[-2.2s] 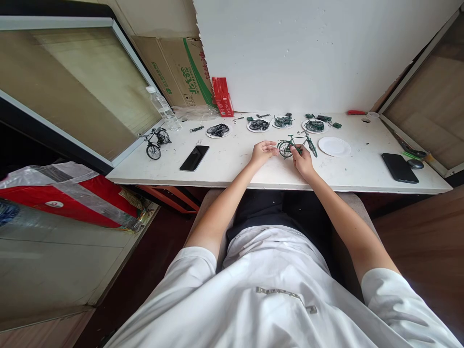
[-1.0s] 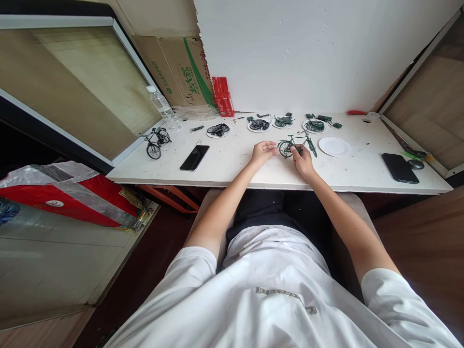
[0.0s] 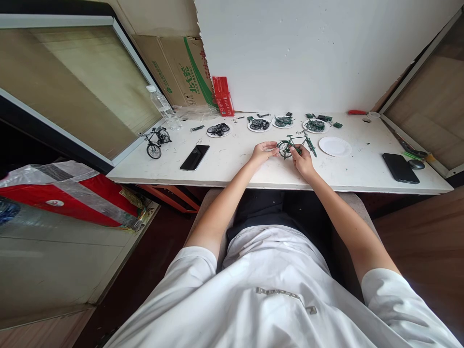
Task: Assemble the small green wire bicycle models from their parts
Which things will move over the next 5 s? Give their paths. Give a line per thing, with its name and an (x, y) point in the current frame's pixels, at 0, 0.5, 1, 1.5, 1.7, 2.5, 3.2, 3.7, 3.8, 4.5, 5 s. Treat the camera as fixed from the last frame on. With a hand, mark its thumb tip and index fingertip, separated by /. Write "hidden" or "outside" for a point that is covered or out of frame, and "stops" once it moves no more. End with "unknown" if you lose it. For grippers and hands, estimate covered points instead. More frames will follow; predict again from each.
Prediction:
left hand: (282, 149)/(277, 145) (283, 149)/(279, 145) (283, 149)/(279, 146) (283, 151)/(279, 148) (283, 151)/(279, 148) (279, 152)/(278, 150) (281, 161)/(281, 162) (280, 152)/(278, 154) (281, 150)/(277, 152) (278, 146)/(272, 146) (276, 144)/(270, 145)

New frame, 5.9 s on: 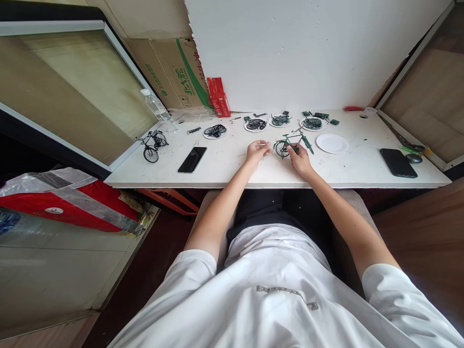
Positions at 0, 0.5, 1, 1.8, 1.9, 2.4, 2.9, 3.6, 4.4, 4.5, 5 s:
left hand: (272, 141)/(265, 143) (274, 143)/(264, 142) (272, 142)/(265, 142) (271, 150)/(268, 143) (272, 151)/(269, 143) (274, 150)/(272, 149) stops

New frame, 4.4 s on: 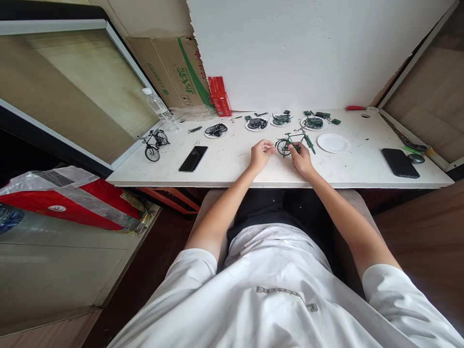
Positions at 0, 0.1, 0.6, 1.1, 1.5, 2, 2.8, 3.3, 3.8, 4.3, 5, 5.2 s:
left hand: (276, 149)/(273, 146) (277, 148)/(273, 147) (277, 148)/(274, 147) (277, 148)/(274, 148) (277, 148)/(273, 147) (278, 148)/(273, 145) (279, 149)/(275, 145) (280, 150)/(277, 143) (281, 150)/(278, 141) stops

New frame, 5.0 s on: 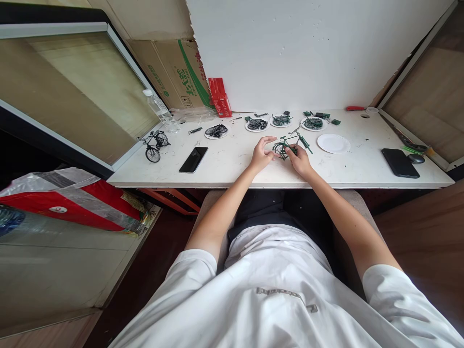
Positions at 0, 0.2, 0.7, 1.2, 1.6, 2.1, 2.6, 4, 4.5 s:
left hand: (276, 154)/(275, 139) (274, 154)/(274, 140) (277, 151)/(275, 142) (282, 152)/(276, 143) (282, 150)/(274, 141) (282, 149)/(277, 144) (283, 150)/(279, 150) stops

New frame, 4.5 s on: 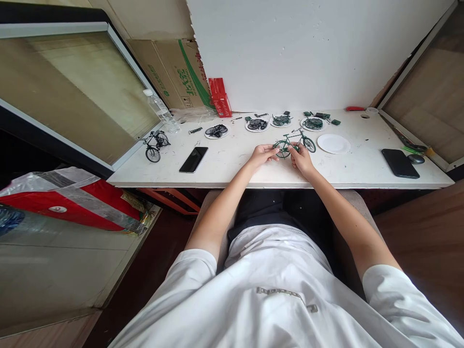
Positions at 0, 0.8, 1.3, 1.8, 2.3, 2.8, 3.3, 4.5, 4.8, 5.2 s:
small green wire bicycle model: (294, 144) (292, 140) (290, 138) (282, 131) (276, 129) (276, 129) (274, 129) (278, 131) (285, 131) (298, 130)
left hand: (281, 150)/(280, 149) (278, 147)/(278, 146) (277, 144)/(276, 145) (272, 140)/(270, 142) (269, 139)/(266, 141) (268, 139)/(266, 141) (267, 137)/(265, 141) (270, 139)/(267, 142) (276, 140)/(272, 142) (286, 139)/(282, 141)
right hand: (287, 145)/(291, 146) (286, 145)/(292, 144) (296, 140)/(296, 144) unknown

